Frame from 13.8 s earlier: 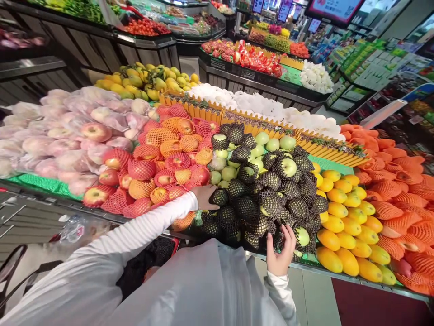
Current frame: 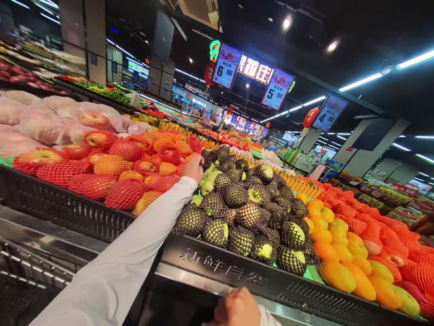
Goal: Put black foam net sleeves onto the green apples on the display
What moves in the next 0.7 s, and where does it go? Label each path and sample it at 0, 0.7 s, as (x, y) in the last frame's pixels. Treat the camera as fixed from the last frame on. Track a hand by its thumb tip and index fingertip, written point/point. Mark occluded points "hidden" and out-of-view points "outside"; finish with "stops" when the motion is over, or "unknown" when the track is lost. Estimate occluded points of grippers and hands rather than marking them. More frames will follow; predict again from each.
black foam net sleeve: (206, 159) (218, 159)

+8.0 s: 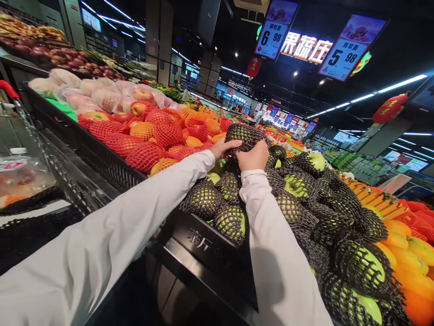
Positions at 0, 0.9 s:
left hand: (241, 142)/(238, 137) (227, 162)/(222, 138)

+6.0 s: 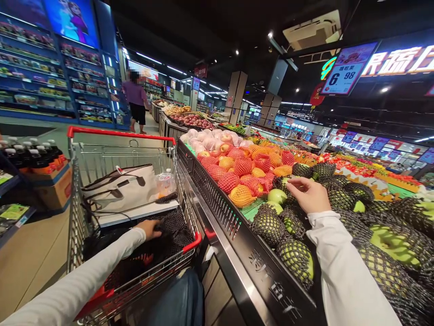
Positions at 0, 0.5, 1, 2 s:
black foam net sleeve: (166, 226) (313, 147) (308, 174) (306, 174)
left hand: (161, 229)/(162, 226) (300, 163)/(302, 153) unknown
right hand: (287, 185)/(287, 184) (313, 168)/(331, 157) (304, 182)/(325, 171) (319, 177)/(320, 175)

